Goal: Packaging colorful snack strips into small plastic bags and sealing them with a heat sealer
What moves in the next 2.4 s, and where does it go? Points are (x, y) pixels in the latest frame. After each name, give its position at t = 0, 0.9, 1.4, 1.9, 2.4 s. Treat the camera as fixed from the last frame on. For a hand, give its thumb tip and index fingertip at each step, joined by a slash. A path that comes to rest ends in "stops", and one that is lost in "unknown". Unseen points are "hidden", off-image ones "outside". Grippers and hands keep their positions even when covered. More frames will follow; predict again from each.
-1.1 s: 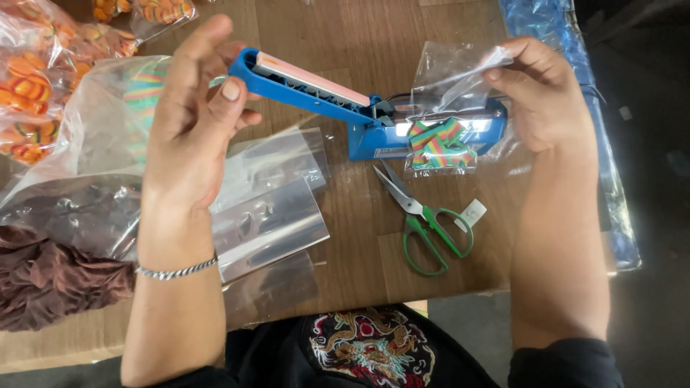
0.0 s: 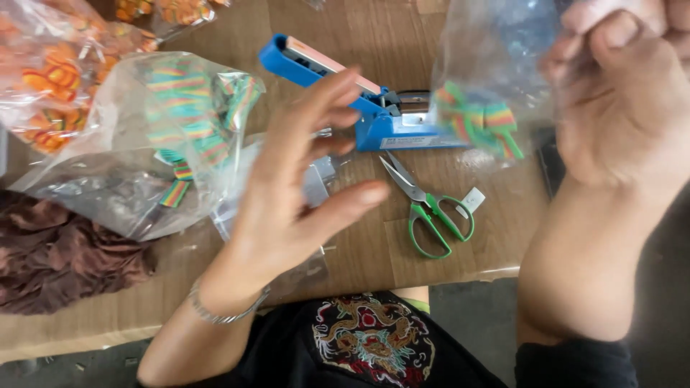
small clear bag of rainbow candy strips: (485, 95) (241, 25) outside outside hidden
left hand: (381, 190)/(346, 81) (243, 44)/outside outside (285, 63)/(278, 37) (180, 292)/(176, 259)
right hand: (604, 28)/(623, 25) (530, 214)/(544, 197) (559, 219)/(555, 204) unknown

